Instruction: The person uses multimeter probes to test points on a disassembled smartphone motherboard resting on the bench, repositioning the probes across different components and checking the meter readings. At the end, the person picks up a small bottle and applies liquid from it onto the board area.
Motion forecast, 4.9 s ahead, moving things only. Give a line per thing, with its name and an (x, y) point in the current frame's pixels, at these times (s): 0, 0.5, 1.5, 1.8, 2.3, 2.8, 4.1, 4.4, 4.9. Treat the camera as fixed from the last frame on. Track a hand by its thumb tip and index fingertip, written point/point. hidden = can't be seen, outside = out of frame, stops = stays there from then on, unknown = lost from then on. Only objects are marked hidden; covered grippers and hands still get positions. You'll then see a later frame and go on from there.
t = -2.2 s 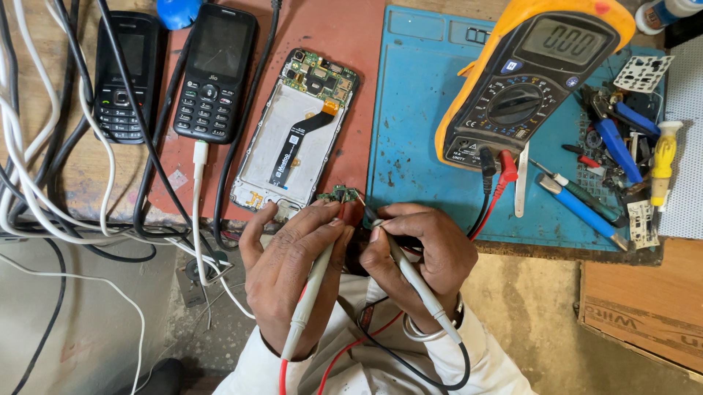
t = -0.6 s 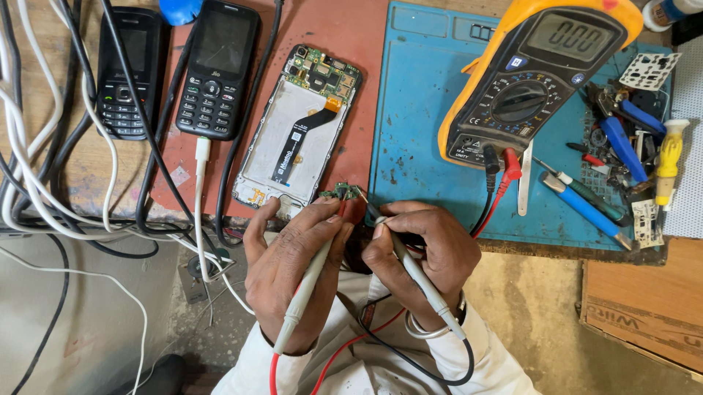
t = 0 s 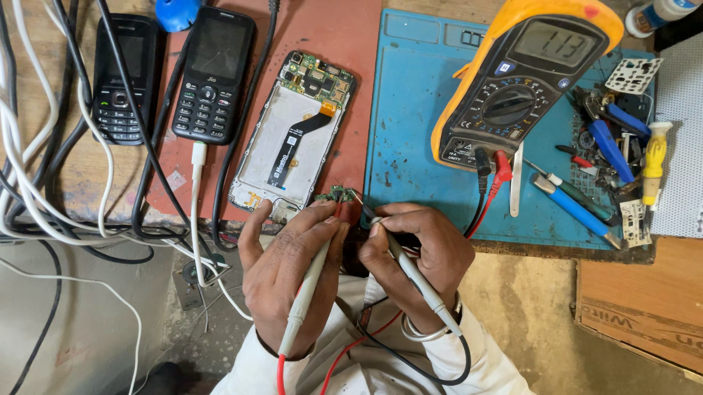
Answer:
red-tipped multimeter probe: (311, 279) (310, 276) (334, 325) (356, 323) (533, 305) (412, 263) (413, 264) (409, 262) (408, 260)
black-tipped multimeter probe: (410, 268) (407, 265) (372, 297) (348, 318) outside (313, 281) (324, 279) stops
left hand: (342, 230)/(332, 223) (341, 226)/(331, 221) (351, 314)/(332, 281) (351, 349)/(385, 351) (183, 336)/(149, 330) (340, 244)/(335, 222) (342, 239)/(341, 217) (345, 233)/(342, 215) (343, 233)/(340, 218)
right hand: (368, 229)/(390, 219) (369, 228)/(388, 220) (348, 306)/(357, 286) (347, 345)/(352, 313) (525, 251)/(548, 246) (358, 247)/(387, 212) (368, 229)/(385, 208) (366, 233)/(381, 209) (365, 237)/(381, 208)

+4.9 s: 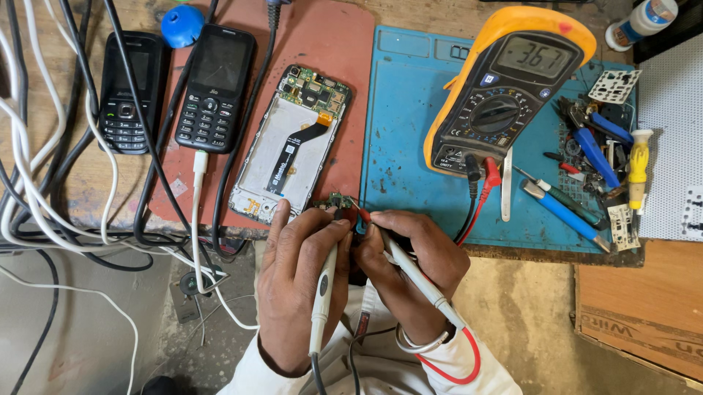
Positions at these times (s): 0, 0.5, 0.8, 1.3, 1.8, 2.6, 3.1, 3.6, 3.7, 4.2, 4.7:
red-tipped multimeter probe: (406, 264) (407, 265) (408, 265) (406, 265) (409, 260) (392, 274) (398, 277) (409, 287) (409, 288) (408, 282) (394, 278)
black-tipped multimeter probe: (325, 279) (323, 278) (322, 278) (322, 279) (195, 360) (258, 239) (286, 278) (276, 305) (289, 275) (295, 259) (305, 324)
small green charging board: (338, 201) (338, 201) (338, 201) (338, 201) (338, 201) (349, 201) (353, 207) (360, 218) (361, 219) (358, 220) (349, 216)
white USB charging cable: (324, 235) (324, 235) (324, 235) (324, 235) (324, 235) (344, 235) (352, 241) (356, 253) (358, 253) (356, 252) (345, 248)
disassembled smartphone: (290, 145) (290, 145) (290, 145) (290, 145) (290, 145) (289, 149) (324, 164) (325, 165) (324, 164) (309, 157) (309, 156)
black flex cable with orange connector: (290, 148) (290, 148) (290, 148) (290, 148) (290, 148) (288, 151) (324, 168) (324, 168) (325, 168) (308, 161) (307, 158)
right hand: (364, 242)/(380, 214) (370, 236)/(381, 215) (368, 236)/(379, 213) (364, 238)/(379, 214) (371, 232)/(382, 215) (345, 255)/(378, 257) (354, 254)/(382, 254) (355, 270)/(389, 269) (357, 274)/(390, 268) (360, 271)/(391, 265) (352, 270)/(378, 260)

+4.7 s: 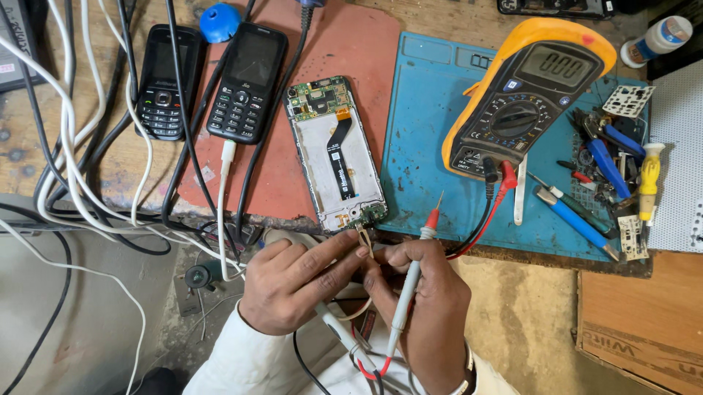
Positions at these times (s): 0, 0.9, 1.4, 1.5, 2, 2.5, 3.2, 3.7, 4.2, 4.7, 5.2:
red-tipped multimeter probe: (412, 276) (440, 260) (422, 249) (420, 247) (416, 249) (410, 252) (423, 252) (429, 252) (420, 249) (396, 265) (428, 260)
black-tipped multimeter probe: (325, 315) (341, 305) (353, 302) (354, 302) (351, 297) (354, 298) (356, 295) (358, 296) (357, 295) (355, 293) (348, 299)
white USB charging cable: (367, 244) (366, 259) (374, 263) (373, 265) (372, 263) (373, 265) (375, 264) (376, 262) (376, 261) (374, 266) (368, 262)
left hand: (337, 271)/(358, 247) (349, 263)/(367, 239) (347, 266)/(372, 236) (346, 268)/(371, 236) (350, 265)/(372, 235) (349, 263)/(372, 233) (354, 276)/(372, 235) (352, 271)/(373, 235) (352, 270)/(371, 237) (351, 269)/(373, 233) (349, 265)/(367, 235)
right hand: (370, 266)/(398, 258) (405, 239)/(426, 237) (398, 234)/(413, 232) (396, 235)/(411, 231) (401, 238)/(407, 238) (399, 253)/(402, 244) (410, 253)/(414, 244) (410, 248)/(419, 238) (409, 250)/(413, 238) (395, 258)/(397, 247) (406, 263)/(419, 248)

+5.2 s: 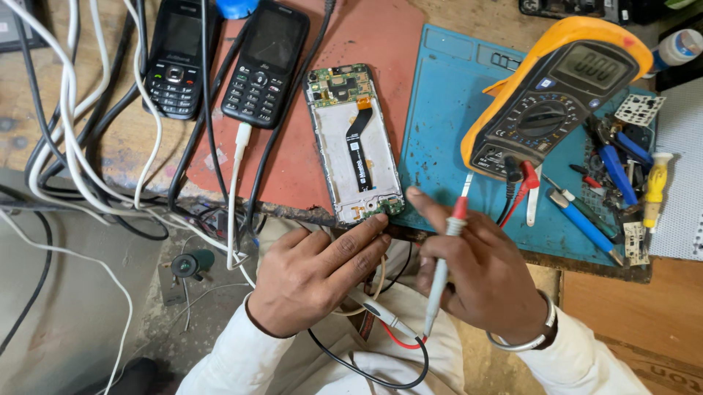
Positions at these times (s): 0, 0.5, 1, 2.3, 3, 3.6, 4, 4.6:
red-tipped multimeter probe: (444, 261) (413, 261) (451, 139) (417, 48) (388, 55) (412, 70) (412, 79) (397, 73)
black-tipped multimeter probe: (360, 298) (336, 297) (323, 312) (321, 176) (304, 148) (317, 150) stops
small green charging board: (389, 206) (370, 210) (375, 211) stops
white USB charging cable: (383, 261) (364, 261) (365, 256) (365, 246) stops
disassembled smartphone: (355, 143) (348, 144) (349, 144) (348, 144) (340, 149) (349, 152) stops
left hand: (361, 263)/(383, 233) (341, 269)/(364, 239) (338, 275)/(361, 239) (328, 136)/(330, 116) (320, 110)/(318, 99) (323, 117)/(330, 101) stops
right hand: (418, 264)/(436, 249) (388, 267)/(403, 250) (414, 135)/(438, 124) (395, 52)/(409, 35) (365, 52)/(398, 29) (397, 67)/(409, 58) (398, 71)/(411, 66) (382, 74)/(399, 70)

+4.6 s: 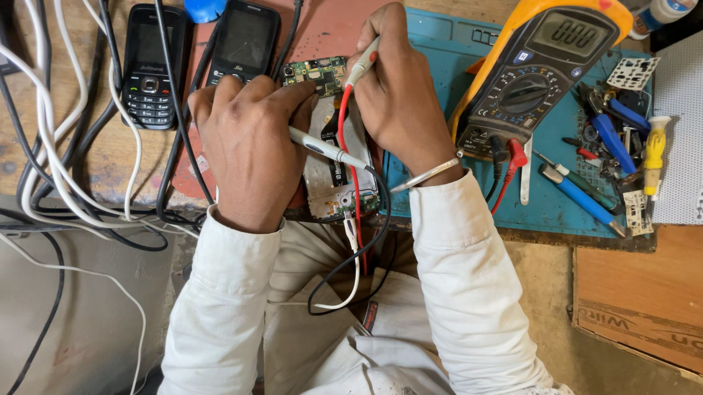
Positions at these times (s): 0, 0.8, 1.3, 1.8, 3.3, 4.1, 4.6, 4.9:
red-tipped multimeter probe: (371, 50) (396, 146) (382, 138) (383, 180) (382, 162) (381, 163) (428, 234) (422, 232)
black-tipped multimeter probe: (303, 139) (177, 305) (177, 299) (191, 295) (265, 239) stops
black flex cable with orange connector: (331, 140) (331, 139) (335, 151) stops
left hand: (304, 101)/(308, 88) (173, 192)/(215, 190) (255, 208)/(243, 203) (238, 243)/(192, 250) (315, 215)/(293, 196) stops
right hand: (357, 54)/(372, 47) (360, 149)/(386, 138) (343, 137)/(375, 133) (355, 177)/(368, 163) (347, 165)/(369, 157) (350, 168)/(370, 159) (393, 209)/(402, 197) (382, 217)/(395, 201)

